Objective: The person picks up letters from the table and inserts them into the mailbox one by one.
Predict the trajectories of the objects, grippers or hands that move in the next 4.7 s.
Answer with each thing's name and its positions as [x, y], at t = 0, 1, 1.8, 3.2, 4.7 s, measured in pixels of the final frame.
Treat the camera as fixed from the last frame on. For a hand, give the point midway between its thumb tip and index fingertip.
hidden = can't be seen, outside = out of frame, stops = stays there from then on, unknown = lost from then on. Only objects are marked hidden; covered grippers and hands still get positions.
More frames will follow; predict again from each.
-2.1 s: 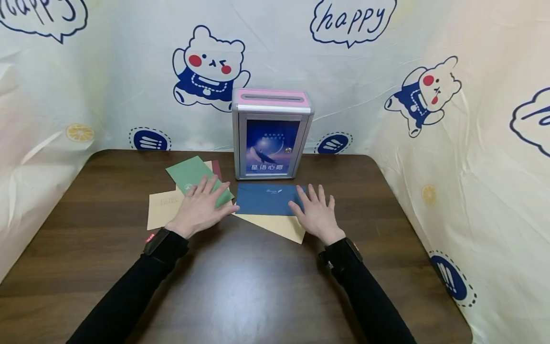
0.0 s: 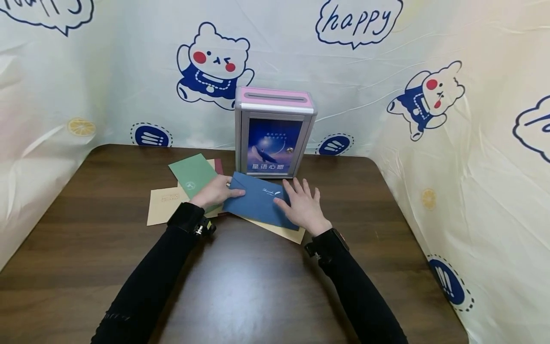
blue envelope: [260, 201] [258, 194] [263, 171] [271, 136] [282, 51]
left hand: [240, 192] [234, 174] [249, 184] [249, 145] [257, 64]
right hand: [278, 190] [274, 190] [279, 176] [282, 147] [292, 68]

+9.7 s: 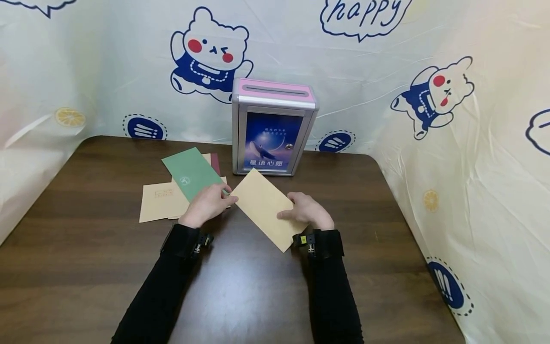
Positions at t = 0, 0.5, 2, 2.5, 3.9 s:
tan paper envelope: [269, 209] [269, 187] [257, 186] [258, 179] [270, 133]
left hand: [232, 199] [244, 200] [243, 178] [240, 173] [245, 140]
right hand: [280, 213] [280, 196] [274, 182] [270, 187] [290, 146]

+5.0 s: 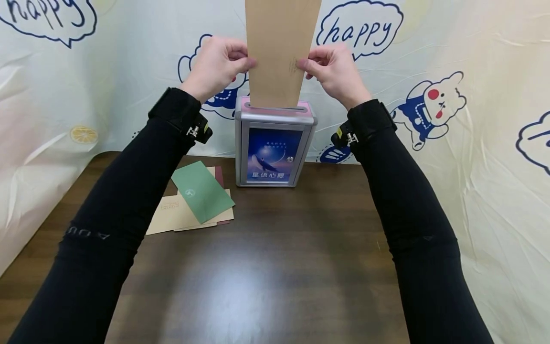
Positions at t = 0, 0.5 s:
tan paper envelope: [279, 52] [283, 64]
left hand: [254, 59] [261, 71]
right hand: [296, 61] [297, 74]

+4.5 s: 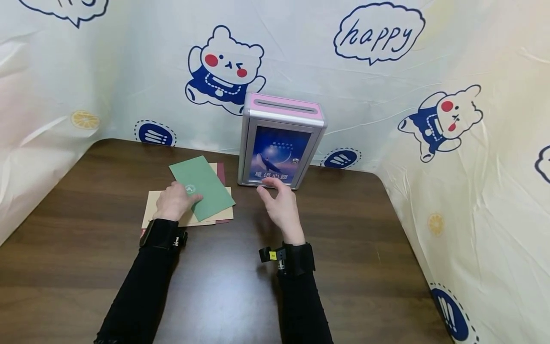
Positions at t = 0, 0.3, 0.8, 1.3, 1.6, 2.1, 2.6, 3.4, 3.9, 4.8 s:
green envelope: [202, 188] [204, 189] [208, 190] [205, 189] [202, 181] [206, 187] [214, 183] [231, 183] [254, 168] [295, 46]
left hand: [186, 195] [186, 199] [192, 202] [187, 202] [183, 197] [186, 203] [196, 188] [214, 188] [232, 176] [261, 64]
right hand: [258, 184] [253, 187] [242, 194] [236, 197] [227, 197] [224, 198] [234, 197] [248, 190] [270, 173] [311, 58]

